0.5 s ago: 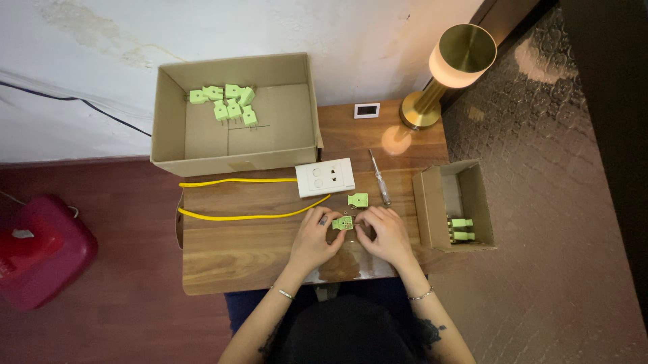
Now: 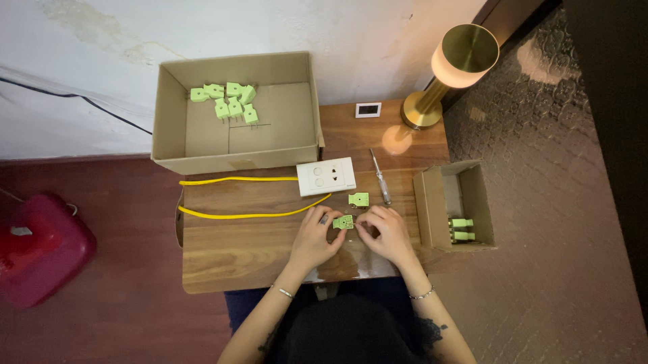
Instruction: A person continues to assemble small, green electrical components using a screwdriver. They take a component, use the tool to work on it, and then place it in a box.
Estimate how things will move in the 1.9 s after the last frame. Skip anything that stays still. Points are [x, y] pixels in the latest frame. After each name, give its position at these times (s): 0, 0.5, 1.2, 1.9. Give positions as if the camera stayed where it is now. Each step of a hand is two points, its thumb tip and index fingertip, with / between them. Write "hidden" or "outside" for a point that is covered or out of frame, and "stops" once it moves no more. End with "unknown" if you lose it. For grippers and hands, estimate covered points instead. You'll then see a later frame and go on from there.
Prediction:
small brass plug prong: [354, 224] [357, 211] [355, 211] hidden
left hand: [344, 231]/[341, 217] [343, 231]/[341, 217] [343, 234]/[342, 216] [325, 213]/[323, 210]

